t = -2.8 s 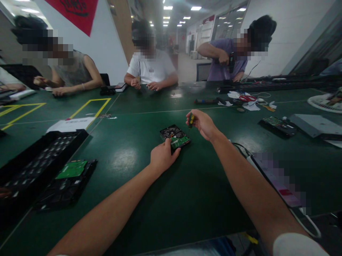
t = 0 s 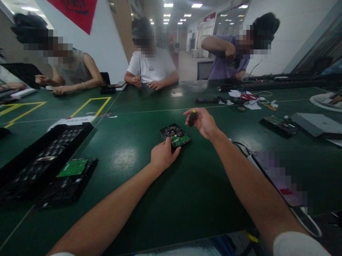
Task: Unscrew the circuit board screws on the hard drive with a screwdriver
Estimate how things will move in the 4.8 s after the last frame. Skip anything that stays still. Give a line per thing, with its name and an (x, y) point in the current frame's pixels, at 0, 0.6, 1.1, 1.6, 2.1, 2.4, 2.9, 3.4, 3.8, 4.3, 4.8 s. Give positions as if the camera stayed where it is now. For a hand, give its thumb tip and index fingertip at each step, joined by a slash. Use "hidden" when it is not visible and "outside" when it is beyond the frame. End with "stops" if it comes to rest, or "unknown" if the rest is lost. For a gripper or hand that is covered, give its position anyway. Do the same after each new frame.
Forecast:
right hand: (195, 108)/(187, 115) (191, 111)/(189, 116) (195, 108)/(189, 115) (196, 107)/(189, 114) (195, 109)/(190, 114) (191, 111)/(190, 114) (196, 108)/(189, 116) (193, 109)/(189, 115) (192, 110)/(189, 115) (190, 109)/(188, 115) (186, 112)/(192, 114)

